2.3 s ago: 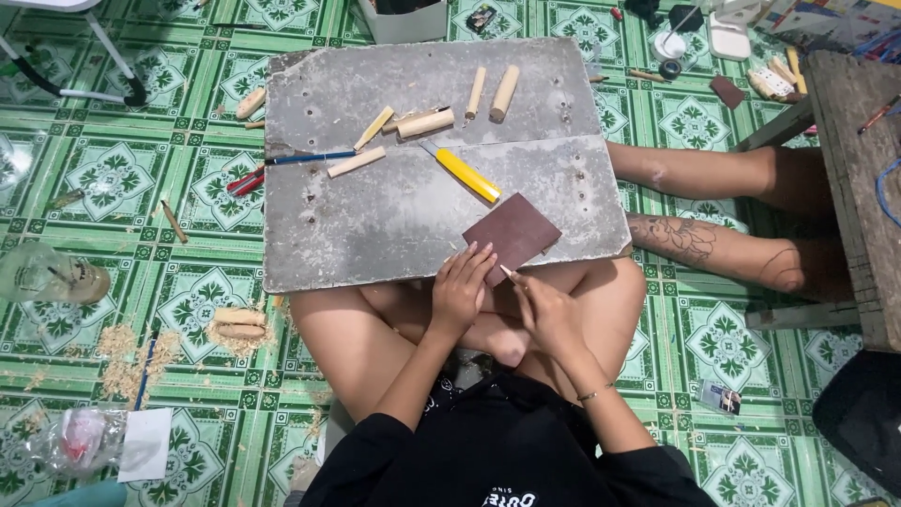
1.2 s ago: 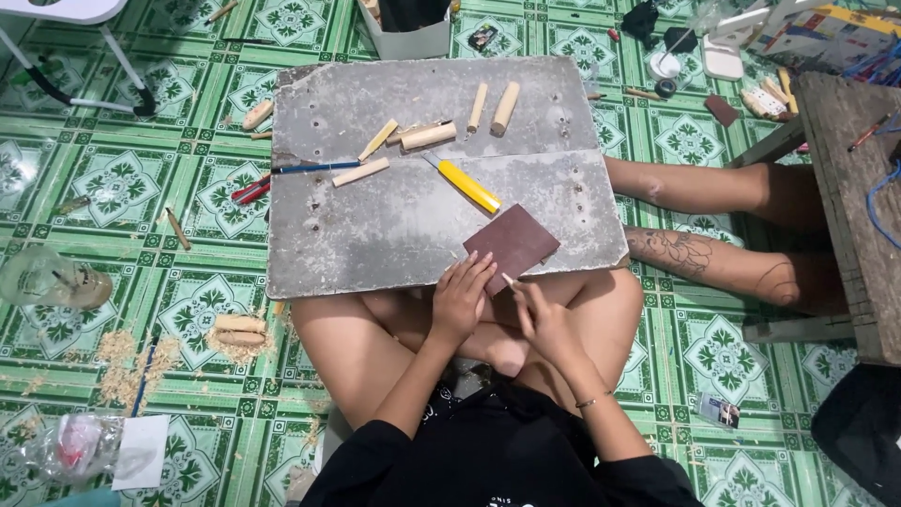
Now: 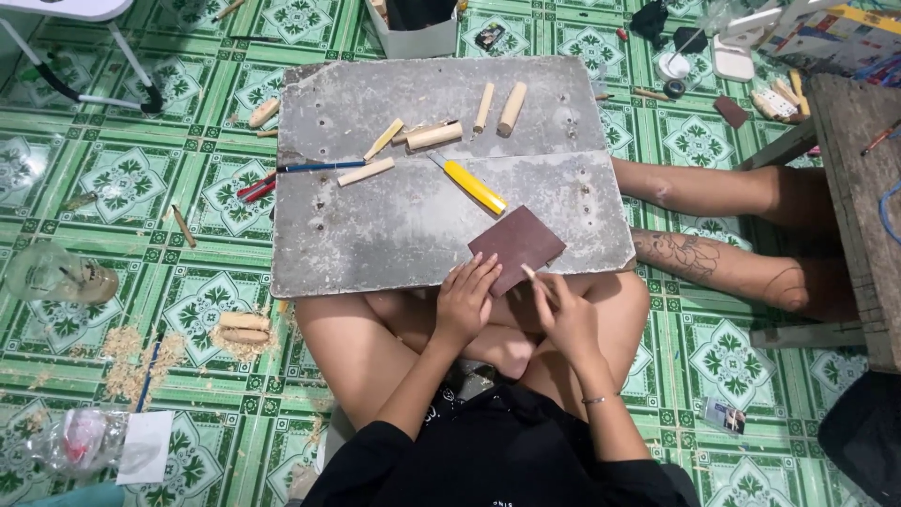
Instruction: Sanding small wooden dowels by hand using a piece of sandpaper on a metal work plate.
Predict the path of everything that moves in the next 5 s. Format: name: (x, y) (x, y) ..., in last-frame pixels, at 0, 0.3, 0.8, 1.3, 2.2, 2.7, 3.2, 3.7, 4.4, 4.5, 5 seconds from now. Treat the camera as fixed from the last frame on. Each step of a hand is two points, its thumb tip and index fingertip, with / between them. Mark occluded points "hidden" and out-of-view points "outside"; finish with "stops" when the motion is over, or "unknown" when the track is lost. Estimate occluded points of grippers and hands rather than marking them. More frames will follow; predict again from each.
thin pointed wooden dowel: (534, 276) (528, 278) (514, 286) (537, 269) (534, 273) (515, 287) (517, 289) (517, 289) (519, 293) (526, 288) (531, 282)
right hand: (533, 290)/(536, 280) (527, 292)/(528, 281) (515, 302)/(516, 290) (539, 286)/(539, 274) (540, 292)/(539, 280) (520, 306)/(517, 294) (523, 307)/(518, 294) (522, 307)/(521, 293) (528, 311)/(524, 296) (534, 307)/(530, 292) (534, 297)/(533, 286)

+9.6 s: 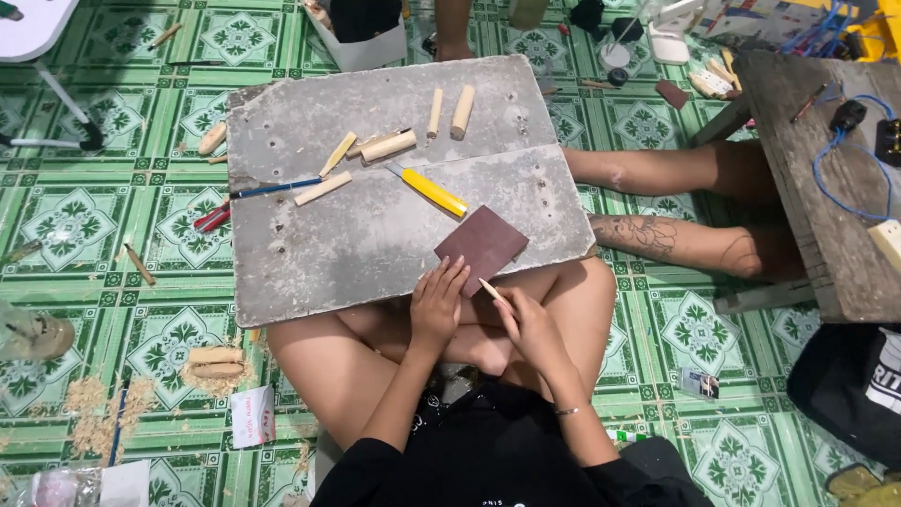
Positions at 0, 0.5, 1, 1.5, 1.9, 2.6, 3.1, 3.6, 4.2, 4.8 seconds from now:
thin pointed wooden dowel: (493, 292) (504, 283) (500, 282) (498, 292) (507, 290) (500, 295) (551, 276) (503, 291) (499, 288) (506, 283)
right hand: (495, 306)/(494, 295) (507, 297)/(509, 287) (504, 299)/(505, 288) (498, 303)/(501, 295) (506, 301)/(509, 291) (504, 312)/(498, 302) (550, 301)/(534, 291) (506, 303)/(500, 295) (503, 299)/(506, 302) (505, 297)/(503, 275)

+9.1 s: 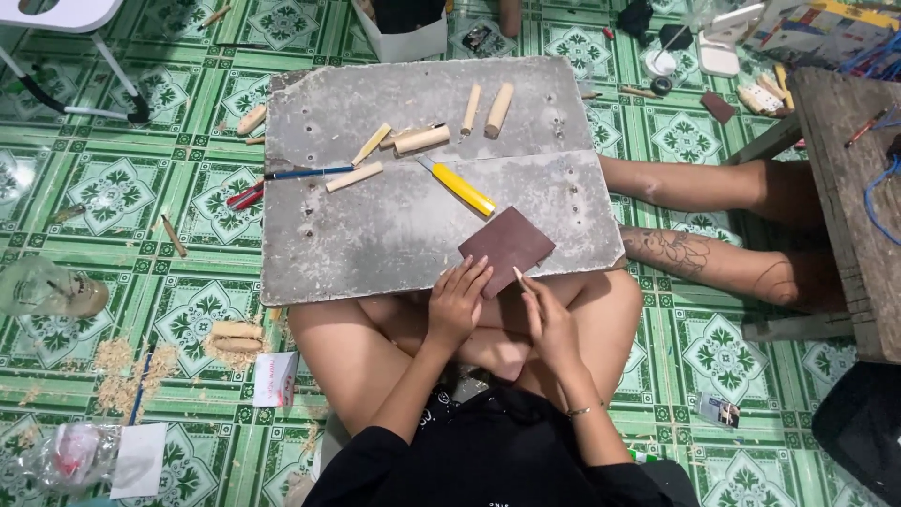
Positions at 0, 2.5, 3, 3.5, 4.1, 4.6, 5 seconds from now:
thin pointed wooden dowel: (524, 280) hidden hidden (536, 307) (525, 304) (525, 272) (527, 269)

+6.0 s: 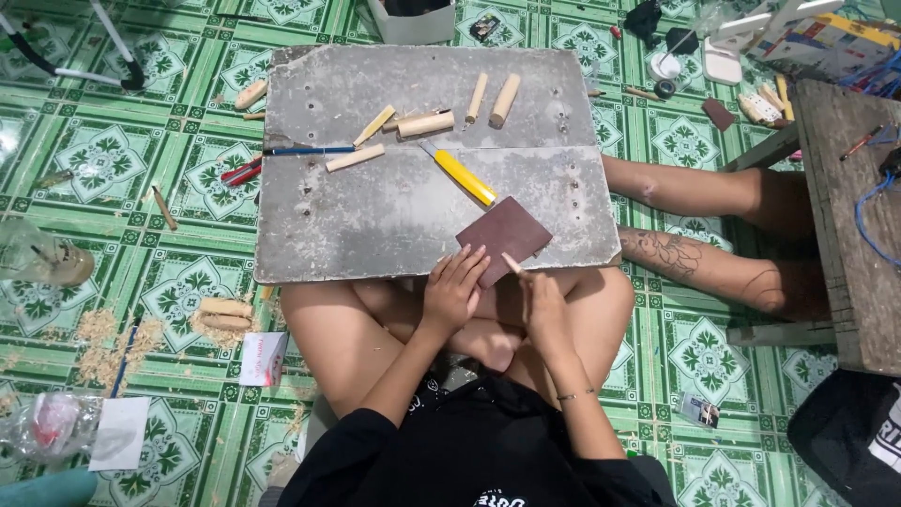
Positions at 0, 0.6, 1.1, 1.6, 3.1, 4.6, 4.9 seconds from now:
thin pointed wooden dowel: (515, 266) (511, 273) (516, 266) (525, 263) (507, 273) (513, 279) (504, 286)
right hand: (523, 285)/(526, 281) (521, 283)/(524, 273) (522, 281)/(527, 277) (533, 275)/(536, 271) (512, 289)/(514, 282) (518, 297)/(521, 292) (509, 304)/(512, 301)

